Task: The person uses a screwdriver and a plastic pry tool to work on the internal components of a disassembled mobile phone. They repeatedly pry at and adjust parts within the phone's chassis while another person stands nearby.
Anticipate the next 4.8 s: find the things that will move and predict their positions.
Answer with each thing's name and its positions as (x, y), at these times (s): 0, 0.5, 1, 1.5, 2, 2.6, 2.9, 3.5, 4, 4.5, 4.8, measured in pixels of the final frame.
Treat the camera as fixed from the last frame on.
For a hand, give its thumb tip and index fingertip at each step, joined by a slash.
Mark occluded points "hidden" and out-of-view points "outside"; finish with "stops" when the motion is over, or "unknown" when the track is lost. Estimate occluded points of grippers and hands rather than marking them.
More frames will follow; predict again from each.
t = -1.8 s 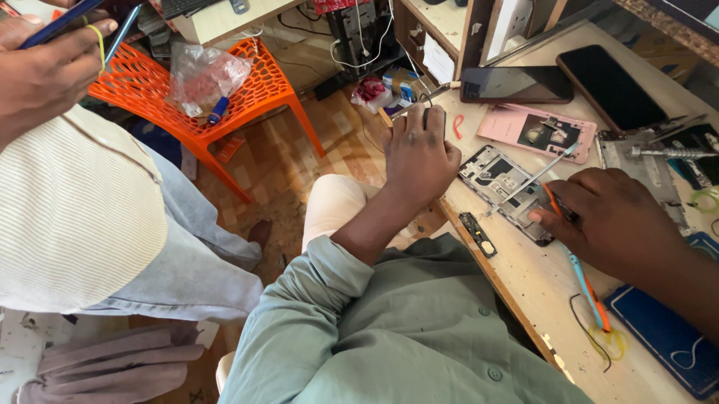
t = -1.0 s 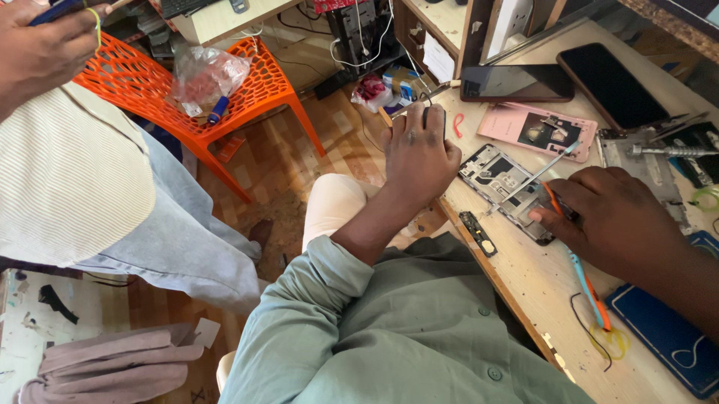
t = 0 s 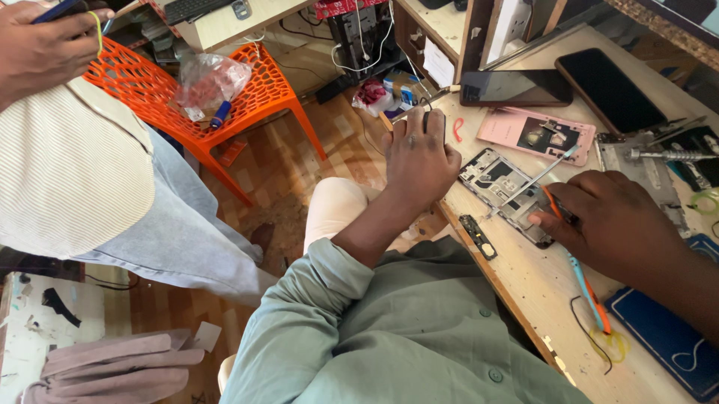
orange and blue toothbrush: (576, 265) (576, 265) (573, 258) (606, 236) (611, 220) (618, 207) (590, 222) (576, 220) (587, 220) (587, 229) (588, 232)
thin metal pry tool: (536, 180) (536, 180) (536, 180) (533, 177) (538, 193) (495, 189) (484, 167) (471, 161) (493, 167) stops
left hand: (444, 148)/(438, 122) (492, 157)/(468, 129) (483, 92)/(433, 62) (531, 204)/(508, 183) (528, 208)/(512, 196) (502, 180)/(488, 185) (499, 185)/(491, 179) (497, 187)/(485, 182) (511, 185)/(496, 175) stops
right hand: (536, 226)/(555, 200) (550, 266)/(588, 187) (565, 277)/(570, 242) (606, 251)/(605, 221) (618, 241)/(617, 217) (629, 228)/(620, 199) (572, 217)/(574, 212) (574, 236)/(559, 201) (589, 249)/(557, 211) (581, 253)/(556, 216) (588, 253)/(561, 221)

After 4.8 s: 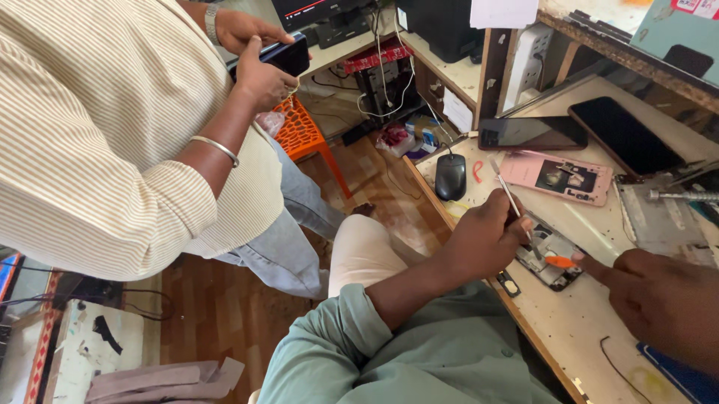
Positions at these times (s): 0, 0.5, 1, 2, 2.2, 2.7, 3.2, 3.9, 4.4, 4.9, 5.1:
orange and blue toothbrush: (618, 272) (629, 261) (623, 300) (617, 289) stops
thin metal pry tool: (515, 206) (508, 206) (544, 240) (553, 239) stops
left hand: (531, 221)/(513, 213) (525, 218)/(511, 211) (569, 272)/(563, 262) (470, 187)/(458, 158) stops
right hand: (620, 294)/(589, 261) (621, 286)/(588, 245) (575, 297)/(568, 254) (599, 294)/(595, 274) stops

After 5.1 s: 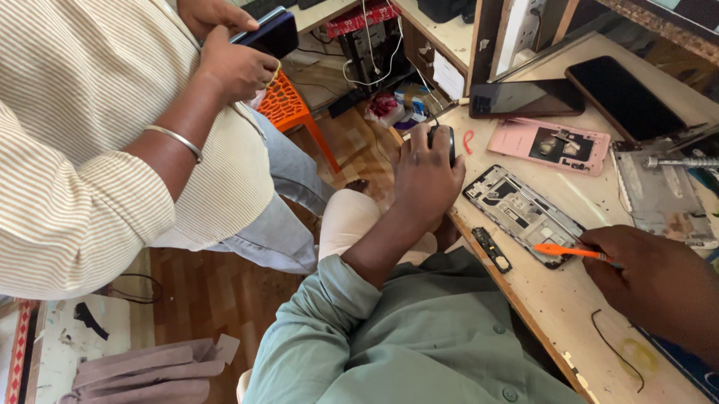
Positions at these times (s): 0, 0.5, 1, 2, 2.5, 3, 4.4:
orange and blue toothbrush: (610, 259) (611, 259) (610, 259) (609, 259) (607, 260) (608, 258) (628, 235)
thin metal pry tool: (545, 210) (545, 210) (545, 210) (545, 210) (545, 210) (545, 210) (458, 163)
left hand: (462, 158)/(447, 131) (469, 150)/(442, 111) (463, 157)/(448, 134) (460, 158)/(442, 133) (460, 157)/(443, 132) (460, 157)/(441, 131) (468, 154)/(474, 163)
right hand: (591, 264)/(591, 245) (591, 266)/(590, 248) (593, 267)/(591, 249) (582, 263)/(584, 245) (588, 266)/(587, 248) (589, 266)/(589, 247) (609, 239)/(603, 218)

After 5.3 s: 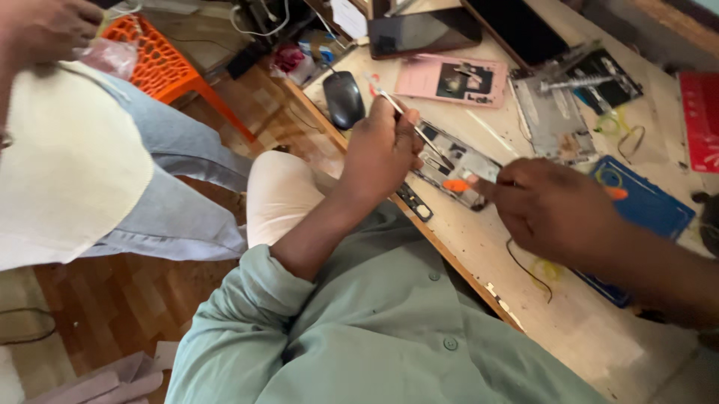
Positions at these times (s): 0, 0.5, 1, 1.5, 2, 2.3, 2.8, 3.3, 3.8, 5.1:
orange and blue toothbrush: (532, 190) (544, 165) (544, 167) (541, 166) (546, 165) (543, 169) (543, 167) (535, 191) (550, 164) (546, 181)
thin metal pry tool: (412, 127) (419, 117) (426, 124) (430, 119) (426, 109) (424, 112) (422, 113) stops
left hand: (417, 111)/(405, 123) (425, 115)/(413, 119) (434, 131)/(425, 113) (450, 143)/(436, 132) (450, 137)/(434, 131) (449, 137)/(431, 129) (448, 135)/(431, 132) (444, 135)/(427, 130) stops
right hand: (507, 201)/(478, 180) (509, 179)/(505, 169) (516, 180)/(502, 161) (511, 178)/(511, 162) (506, 186)/(507, 171) (504, 185)/(508, 175) (502, 185)/(515, 190) (497, 193)/(512, 189) (509, 183)/(524, 185) (491, 193)/(503, 182)

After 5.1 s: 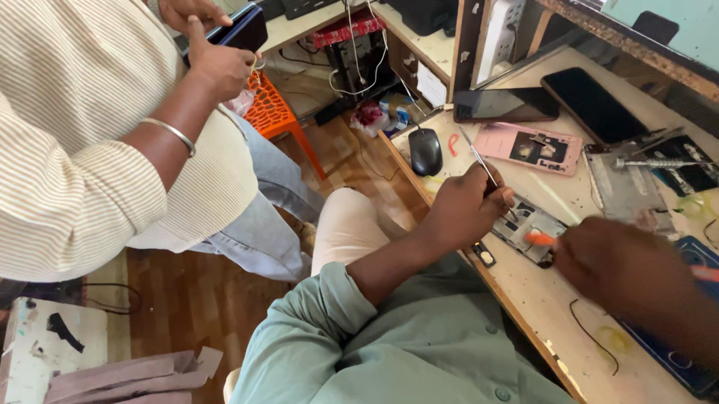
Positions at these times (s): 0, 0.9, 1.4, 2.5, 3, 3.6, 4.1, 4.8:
orange and blue toothbrush: (618, 255) (625, 246) (617, 251) (627, 243) (615, 256) (609, 266) (628, 241) (634, 254)
right hand: (556, 257)/(570, 249) (558, 253)/(574, 244) (551, 255)/(561, 240) (563, 246)/(578, 240) (558, 255)/(572, 247) (556, 255)/(567, 253) (567, 242)/(588, 247) (565, 251)/(581, 246)

